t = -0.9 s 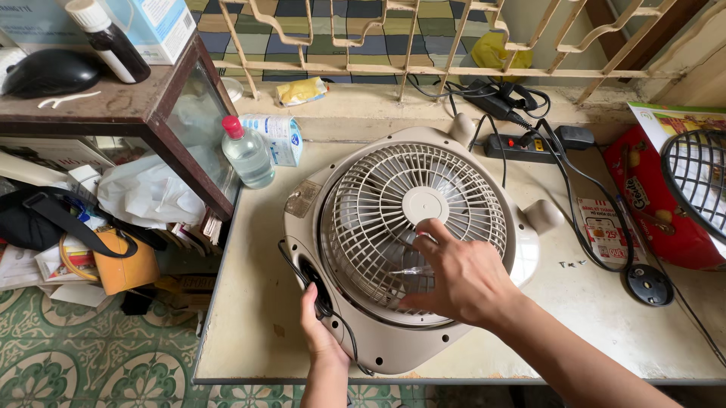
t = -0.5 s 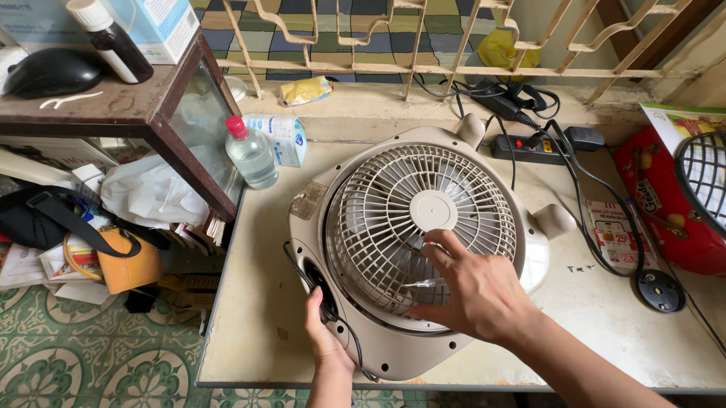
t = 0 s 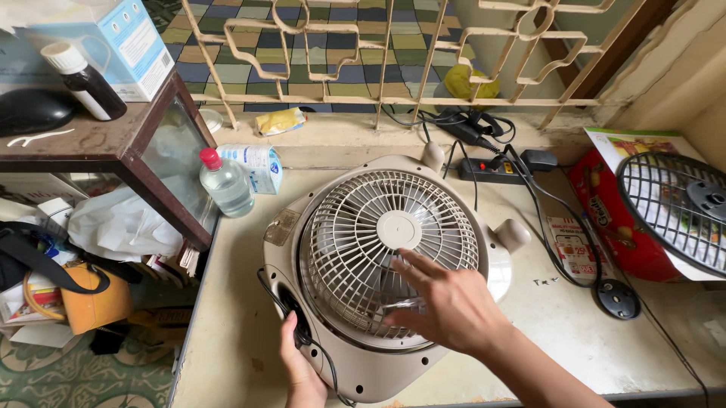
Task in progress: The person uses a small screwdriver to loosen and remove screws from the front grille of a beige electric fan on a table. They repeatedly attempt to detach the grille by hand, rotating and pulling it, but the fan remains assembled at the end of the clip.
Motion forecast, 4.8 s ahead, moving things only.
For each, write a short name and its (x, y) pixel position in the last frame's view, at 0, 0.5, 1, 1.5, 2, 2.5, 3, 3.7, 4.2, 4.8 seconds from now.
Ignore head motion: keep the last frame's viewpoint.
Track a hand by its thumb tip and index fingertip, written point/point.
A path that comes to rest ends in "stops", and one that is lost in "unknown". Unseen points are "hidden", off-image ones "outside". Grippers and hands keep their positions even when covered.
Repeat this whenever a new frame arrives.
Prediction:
small clear-handled screwdriver: (403, 304) (588, 247) (578, 263) (562, 262) (595, 265) (532, 289) (497, 325) (476, 340) (465, 339) (460, 340)
small dark screw: (546, 282) (546, 282) (546, 282) (520, 285) (495, 287) (470, 289) (446, 328) (428, 339) (418, 339) (410, 347)
left hand: (292, 313)/(311, 305) (290, 312)/(311, 306) (288, 306)/(310, 301) (288, 308)/(300, 305) (294, 310)/(311, 307) (297, 307)/(314, 305) (297, 307)/(316, 306) (273, 314)/(299, 336) (312, 322)/(292, 352) (402, 343)/(405, 339)
right hand: (391, 321)/(398, 257) (558, 254)/(565, 254) (562, 277)/(565, 278) (543, 279)/(550, 279) (569, 260)/(572, 267) (500, 286)/(496, 295) (457, 329)/(456, 330) (432, 344)/(429, 343) (422, 339)/(420, 341) (420, 345)/(416, 347)

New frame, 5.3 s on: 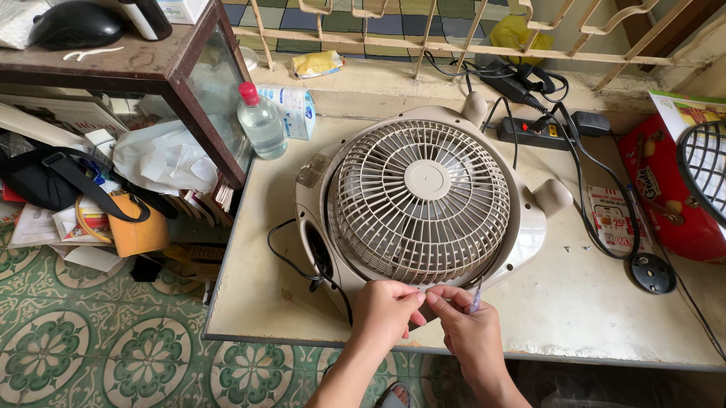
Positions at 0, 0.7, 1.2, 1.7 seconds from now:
small clear-handled screwdriver: (476, 298) (466, 302) (458, 299) (451, 296)

